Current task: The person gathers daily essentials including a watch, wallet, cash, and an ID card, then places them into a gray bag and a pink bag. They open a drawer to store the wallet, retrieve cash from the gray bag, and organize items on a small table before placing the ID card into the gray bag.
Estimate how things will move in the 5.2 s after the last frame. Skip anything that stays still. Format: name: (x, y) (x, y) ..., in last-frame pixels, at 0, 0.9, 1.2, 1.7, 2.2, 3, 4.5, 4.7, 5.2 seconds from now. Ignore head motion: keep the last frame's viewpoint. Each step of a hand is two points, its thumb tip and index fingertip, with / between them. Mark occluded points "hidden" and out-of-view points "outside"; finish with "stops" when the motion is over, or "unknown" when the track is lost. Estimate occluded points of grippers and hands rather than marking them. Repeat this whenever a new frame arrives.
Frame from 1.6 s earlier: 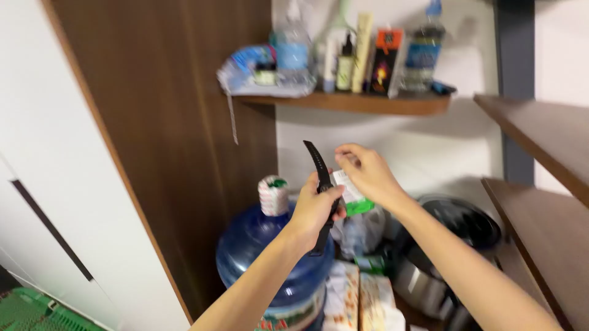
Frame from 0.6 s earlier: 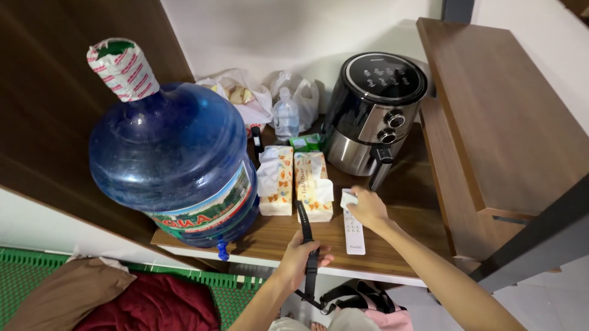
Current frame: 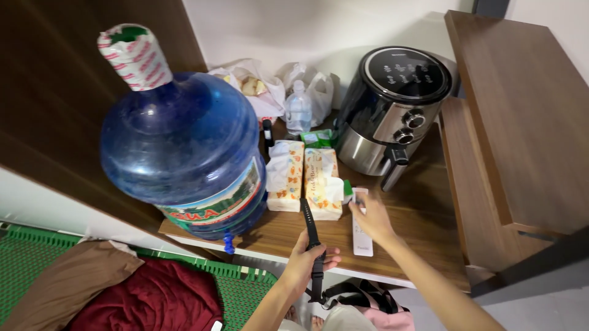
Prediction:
black wristwatch: (317, 253) (413, 228) (415, 220) (416, 224) (417, 226) (411, 219) (419, 222) (402, 231) (383, 223)
left hand: (322, 246)/(319, 230) (365, 274)/(350, 254) (344, 271)/(335, 254) (343, 275)/(337, 259) (335, 260)/(330, 249) (327, 234)/(323, 223) (322, 228)/(319, 220) (341, 230)/(345, 225) (341, 248)/(345, 246)
right hand: (350, 205)/(354, 195) (419, 220)/(415, 222) (419, 213)/(419, 215) (421, 215)/(417, 218) (424, 214)/(418, 221) (412, 217)/(415, 211) (407, 223)/(419, 214) (392, 234)/(398, 221) (378, 230)/(372, 207)

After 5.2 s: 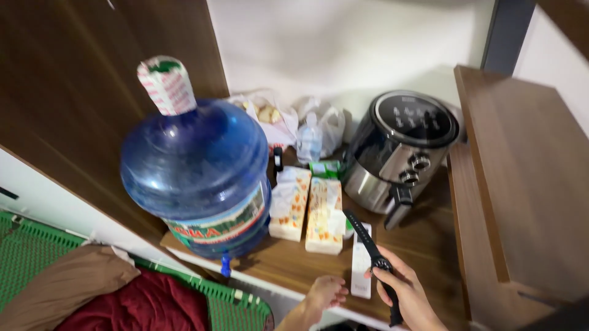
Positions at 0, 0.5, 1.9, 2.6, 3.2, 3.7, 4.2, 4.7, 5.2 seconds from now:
black wristwatch: (382, 265) (368, 204) outside (302, 228) (357, 284) (386, 304) (374, 302) (382, 313) outside
white-fronted wooden drawer: (285, 291) (285, 291) (285, 291) (285, 291) (285, 291) (285, 291) (298, 296) (284, 315) outside
left hand: (338, 285)/(343, 283) (356, 182)/(363, 187) outside (320, 280)/(328, 281) (322, 304)/(329, 302) (317, 300)/(321, 304) (316, 298)/(319, 294) (312, 330)/(311, 326) outside
right hand: (376, 271)/(372, 246) (370, 205)/(364, 184) outside (329, 213)/(322, 193) (369, 271)/(361, 251) (400, 296)/(392, 275) (395, 293)/(384, 274) (406, 315)/(395, 300) outside

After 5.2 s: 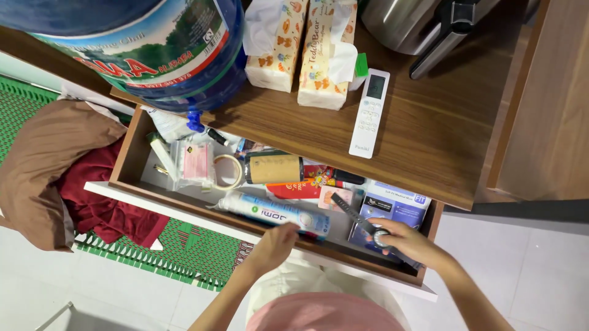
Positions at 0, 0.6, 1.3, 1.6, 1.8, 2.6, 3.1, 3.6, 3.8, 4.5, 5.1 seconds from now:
black wristwatch: (379, 235) (372, 256) (363, 240) (363, 240) (363, 240) hidden hidden hidden hidden hidden hidden
white-fronted wooden drawer: (271, 202) (269, 202) (269, 202) (270, 198) (268, 196) (279, 156) (227, 149) hidden hidden hidden hidden
left hand: (293, 236)/(298, 232) (294, 240)/(306, 224) (299, 260)/(309, 235) (285, 260)/(299, 243) (289, 250)/(301, 236) (314, 168)/(323, 158) (228, 253)/(217, 235) outside outside outside outside
right hand: (377, 238)/(365, 222) (369, 262)/(360, 250) (377, 236)/(372, 230) (373, 214)/(369, 216) (359, 196)/(366, 212) (375, 185)/(377, 185) (256, 198)/(257, 195) outside outside outside outside

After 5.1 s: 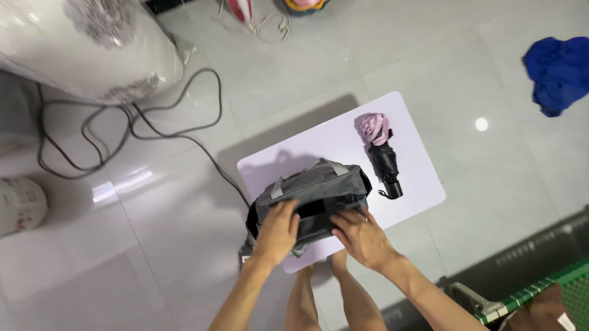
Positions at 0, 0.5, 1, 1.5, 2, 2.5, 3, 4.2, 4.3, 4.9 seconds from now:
gray fabric bag: (308, 204) (310, 205) (315, 214) (313, 215) (314, 215) (294, 214) stops
black leather wallet: hidden hidden hidden hidden (294, 210) (263, 220) (295, 234) (316, 248) (317, 269) outside
black hair claw clip: hidden hidden hidden hidden hidden (337, 224) (386, 194) hidden hidden hidden
left hand: (297, 215)/(295, 201) (279, 208)/(289, 181) (281, 215)/(286, 192) (295, 230)/(298, 216) (281, 226)/(280, 211) (272, 229)/(260, 219) (300, 243)/(289, 234) (296, 248)/(300, 239) (284, 270)/(291, 256) outside
right hand: (334, 232)/(334, 218) (324, 190)/(321, 178) (308, 210)/(307, 190) (314, 205)/(312, 202) (298, 208)/(301, 200) (334, 237)/(329, 209) (380, 198)/(390, 191) (344, 208)/(337, 207) (316, 237)/(312, 238) outside

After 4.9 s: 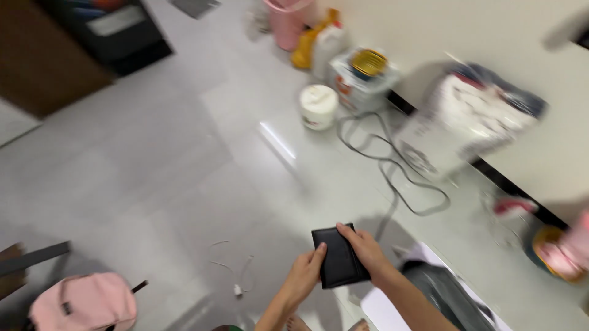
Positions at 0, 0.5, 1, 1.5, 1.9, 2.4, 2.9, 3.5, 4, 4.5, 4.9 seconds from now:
black leather wallet: (341, 256) (148, 173) outside outside outside outside outside outside outside outside outside
left hand: (322, 243)/(328, 265) (125, 174)/(156, 185) outside outside outside outside outside outside outside outside outside
right hand: (341, 225)/(338, 242) (129, 140)/(153, 163) outside outside outside outside outside outside outside outside outside

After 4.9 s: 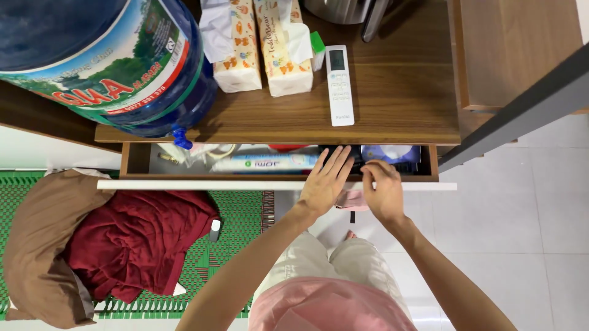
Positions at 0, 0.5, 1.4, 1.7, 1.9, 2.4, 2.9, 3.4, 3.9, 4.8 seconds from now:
white-fronted wooden drawer: (276, 170) (277, 151) (265, 219) (265, 219) hidden hidden hidden hidden hidden hidden
left hand: (341, 186)/(350, 158) (337, 144)/(358, 124) outside outside outside outside outside outside outside outside
right hand: (366, 172)/(365, 169) (384, 162)/(381, 159) outside outside outside outside outside outside outside outside

